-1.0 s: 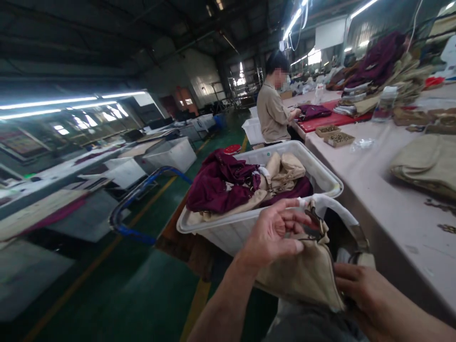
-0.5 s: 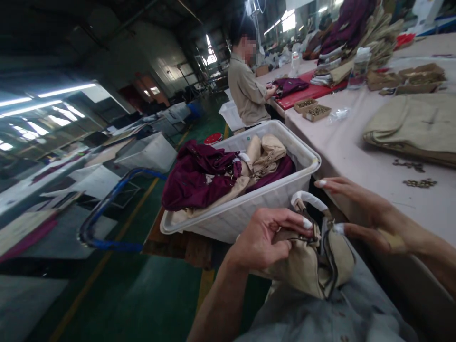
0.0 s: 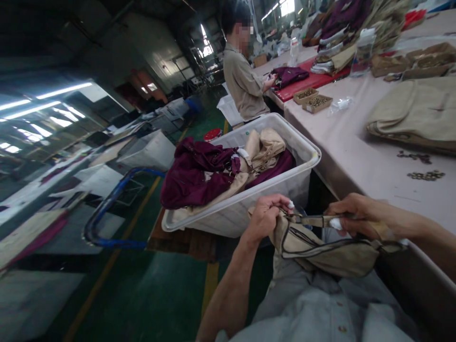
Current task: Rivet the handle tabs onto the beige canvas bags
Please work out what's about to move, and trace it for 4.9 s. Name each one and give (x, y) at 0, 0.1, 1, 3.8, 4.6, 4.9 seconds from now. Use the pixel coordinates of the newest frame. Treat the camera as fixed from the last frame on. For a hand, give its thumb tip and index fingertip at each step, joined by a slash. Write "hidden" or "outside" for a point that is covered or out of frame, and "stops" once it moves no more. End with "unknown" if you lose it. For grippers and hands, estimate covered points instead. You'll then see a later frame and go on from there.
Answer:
beige canvas bag with white-wrapped handle: (322, 251) (323, 250) (316, 230) (293, 235) (315, 244) (315, 244)
left hand: (281, 215)/(293, 210) (287, 213)/(297, 210) (321, 204)/(319, 209) (310, 212)/(309, 220) (317, 212)/(316, 209) (321, 215)/(318, 210)
right hand: (338, 230)/(341, 234) (339, 229)/(347, 235) (390, 175)/(388, 172) (361, 182)/(361, 180) (327, 209)/(323, 198) (328, 209)/(328, 204)

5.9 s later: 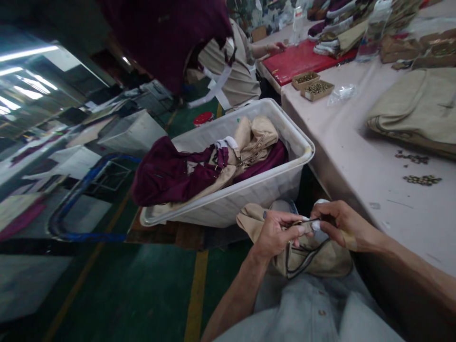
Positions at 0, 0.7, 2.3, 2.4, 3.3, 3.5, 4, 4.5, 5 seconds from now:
beige canvas bag with white-wrapped handle: (301, 255) (300, 261) (286, 262) (285, 265) (286, 253) (287, 254) (282, 253) (273, 249) (290, 260)
left hand: (308, 229)/(311, 222) (310, 228)/(308, 230) (310, 235)/(308, 230) (310, 239)/(309, 231) (323, 233)/(320, 231) (324, 234)/(321, 231) (329, 242)/(325, 232) (319, 251)/(315, 232) (306, 246)/(300, 231)
right hand: (318, 226)/(316, 230) (324, 230)/(314, 229) (430, 189)/(433, 190) (425, 191)/(433, 195) (330, 229)/(320, 223) (331, 230)/(319, 225) (332, 233)/(330, 232) (326, 245)/(325, 245) (329, 225)/(321, 210)

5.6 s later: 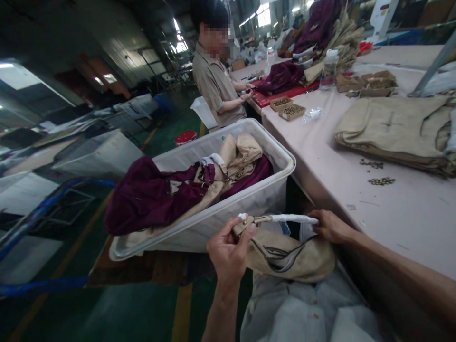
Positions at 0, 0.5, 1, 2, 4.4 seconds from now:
beige canvas bag with white-wrapped handle: (286, 255) (291, 259) (288, 255) (296, 249) hidden
left hand: (251, 226)/(243, 217) (279, 228)/(274, 213) (298, 215)/(290, 219) (314, 230)/(309, 231) unknown
right hand: (315, 230)/(309, 222) (315, 234)/(315, 238) (313, 225)/(310, 224) (323, 232)/(312, 218) (335, 164)/(340, 158)

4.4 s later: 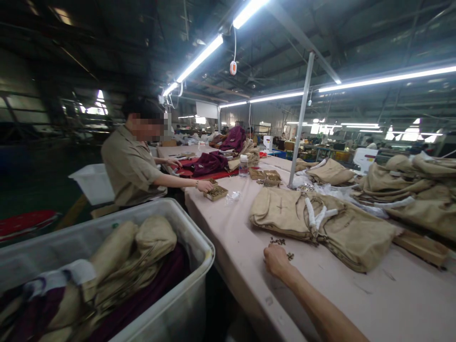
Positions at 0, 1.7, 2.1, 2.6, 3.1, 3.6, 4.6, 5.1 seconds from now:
right hand: (262, 260)/(266, 251) (259, 304)/(261, 308) outside outside outside outside unknown

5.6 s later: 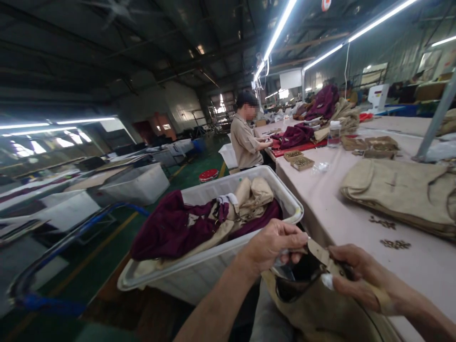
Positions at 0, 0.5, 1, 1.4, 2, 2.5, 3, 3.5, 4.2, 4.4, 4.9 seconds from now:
beige canvas bag with white-wrapped handle: (324, 309) (352, 309) (350, 300) (338, 288) (314, 304) outside outside outside (315, 297) stops
left hand: (310, 241)/(309, 251) (325, 250)/(324, 262) (321, 243)/(319, 250) (318, 246)/(317, 254) (318, 266)/(319, 274) (331, 278)/(330, 282) (337, 278)/(334, 283) (342, 281)/(338, 284) (326, 290)/(324, 263) (329, 287)/(324, 263) (330, 285)/(325, 263)

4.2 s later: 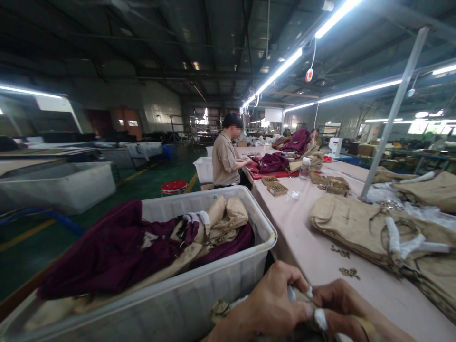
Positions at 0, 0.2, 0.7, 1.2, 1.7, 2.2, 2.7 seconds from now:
beige canvas bag with white-wrapped handle: (299, 330) (299, 331) (297, 332) (301, 332) outside outside outside
left hand: (310, 320)/(306, 292) (313, 315)/(307, 292) (314, 314)/(307, 291) (315, 309)/(306, 296) (322, 293)/(314, 283) (328, 282)/(325, 274) (319, 275)/(322, 270)
right hand: (322, 320)/(326, 330) (319, 315)/(319, 326) (318, 314)/(314, 310) (323, 306)/(320, 310) (328, 298)/(333, 311) (344, 296)/(350, 304) (318, 254)/(325, 237)

